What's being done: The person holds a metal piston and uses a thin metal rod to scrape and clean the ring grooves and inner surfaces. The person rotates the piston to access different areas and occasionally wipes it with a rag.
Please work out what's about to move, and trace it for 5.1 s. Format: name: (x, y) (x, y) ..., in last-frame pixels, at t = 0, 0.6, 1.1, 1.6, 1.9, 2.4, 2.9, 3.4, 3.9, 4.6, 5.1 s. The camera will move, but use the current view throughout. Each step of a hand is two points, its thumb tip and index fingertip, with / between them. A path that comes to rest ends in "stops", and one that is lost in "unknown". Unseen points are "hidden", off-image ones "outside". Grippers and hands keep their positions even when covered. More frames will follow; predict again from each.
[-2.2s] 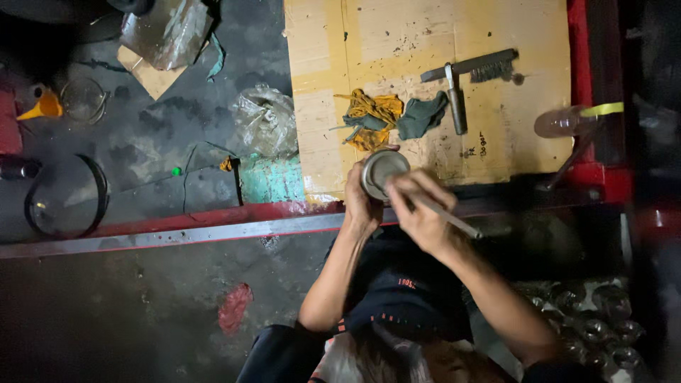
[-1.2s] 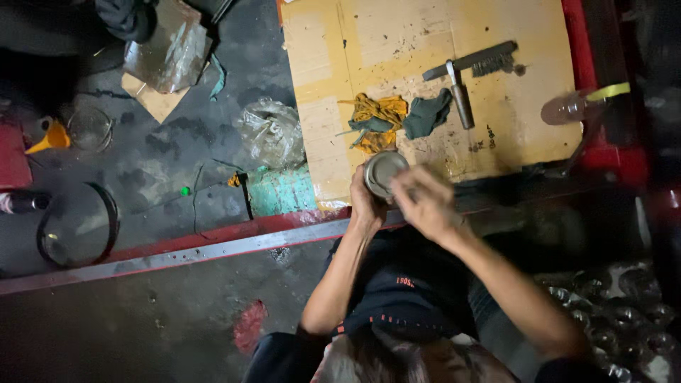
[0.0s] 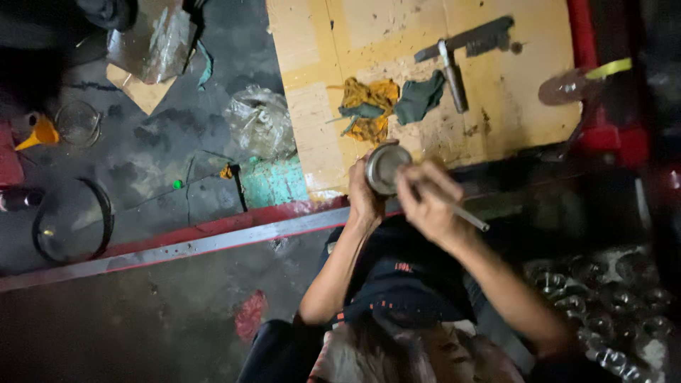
round grey metal piston: (388, 168) (390, 164) (401, 170) (405, 163) (410, 163) (409, 171) stops
long thin metal rod: (446, 201) (446, 179) (530, 160) (529, 179) (498, 179) (480, 165) (486, 179) (475, 166) (470, 181) (475, 183) (472, 188)
left hand: (363, 157)/(391, 144) (363, 151)/(387, 140) (373, 145)/(421, 139) (380, 139)/(420, 132) (383, 149)/(415, 145) (388, 157)/(416, 159) (388, 161)/(410, 162) (385, 162)/(409, 169) (385, 158)/(408, 167) (387, 164)/(408, 171) (388, 164)/(412, 170)
right hand: (403, 173)/(405, 170) (407, 163)/(408, 158) (446, 167)/(451, 158) (440, 184)/(443, 173) (417, 185)/(420, 173) (405, 184)/(407, 173) stops

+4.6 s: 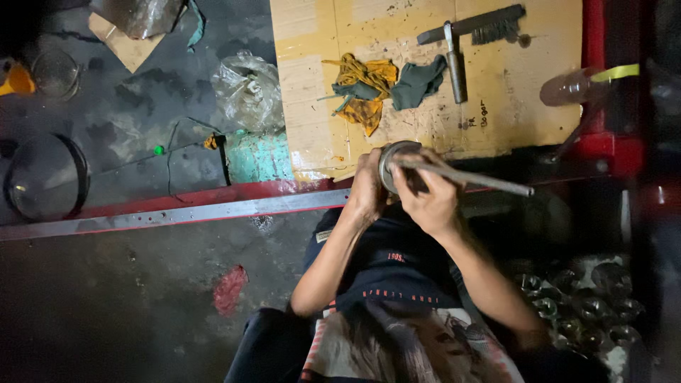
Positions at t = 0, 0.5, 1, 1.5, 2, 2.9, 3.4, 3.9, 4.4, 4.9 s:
round grey metal piston: (399, 163) (399, 162) (400, 162) (398, 159) (394, 161) (399, 167) (401, 162) (406, 161) (389, 146) (371, 161)
long thin metal rod: (463, 177) (459, 182) (459, 187) (453, 185) (468, 141) (514, 172) (464, 200) (450, 212) (521, 185) (491, 202)
left hand: (377, 149)/(398, 159) (379, 149)/(402, 158) (379, 147)/(401, 162) (374, 150)/(400, 150) (377, 146)/(401, 148) (377, 146)/(412, 147) (375, 149)/(402, 146) (380, 144)/(405, 148) (350, 150)/(376, 119) (337, 144)/(362, 131)
right hand: (395, 168)/(396, 161) (395, 169)/(396, 159) (395, 170)/(399, 161) (392, 169)/(397, 159) (395, 151)/(398, 146) (421, 177)/(424, 162) (396, 188)/(397, 175) (396, 184)/(398, 176) (443, 169)/(449, 158) (417, 181)/(424, 170)

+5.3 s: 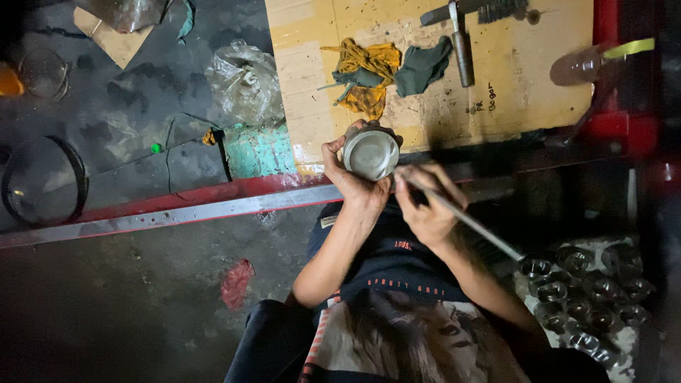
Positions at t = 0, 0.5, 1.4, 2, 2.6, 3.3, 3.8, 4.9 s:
long thin metal rod: (460, 215) (457, 211) (485, 215) (492, 208) (472, 218) (456, 221) (467, 214) (462, 226)
left hand: (336, 139)/(360, 127) (337, 140)/(359, 123) (342, 149)/(359, 141) (333, 149)/(349, 139) (332, 147)/(348, 139) (332, 147)/(348, 137) (337, 149)/(351, 145) (335, 150)/(352, 142)
right hand: (403, 172)/(408, 163) (401, 170)/(405, 164) (418, 172)/(425, 161) (414, 170)/(422, 160) (402, 174)/(408, 164) (401, 168)/(406, 162) (400, 173)/(405, 164) (402, 181)/(404, 171)

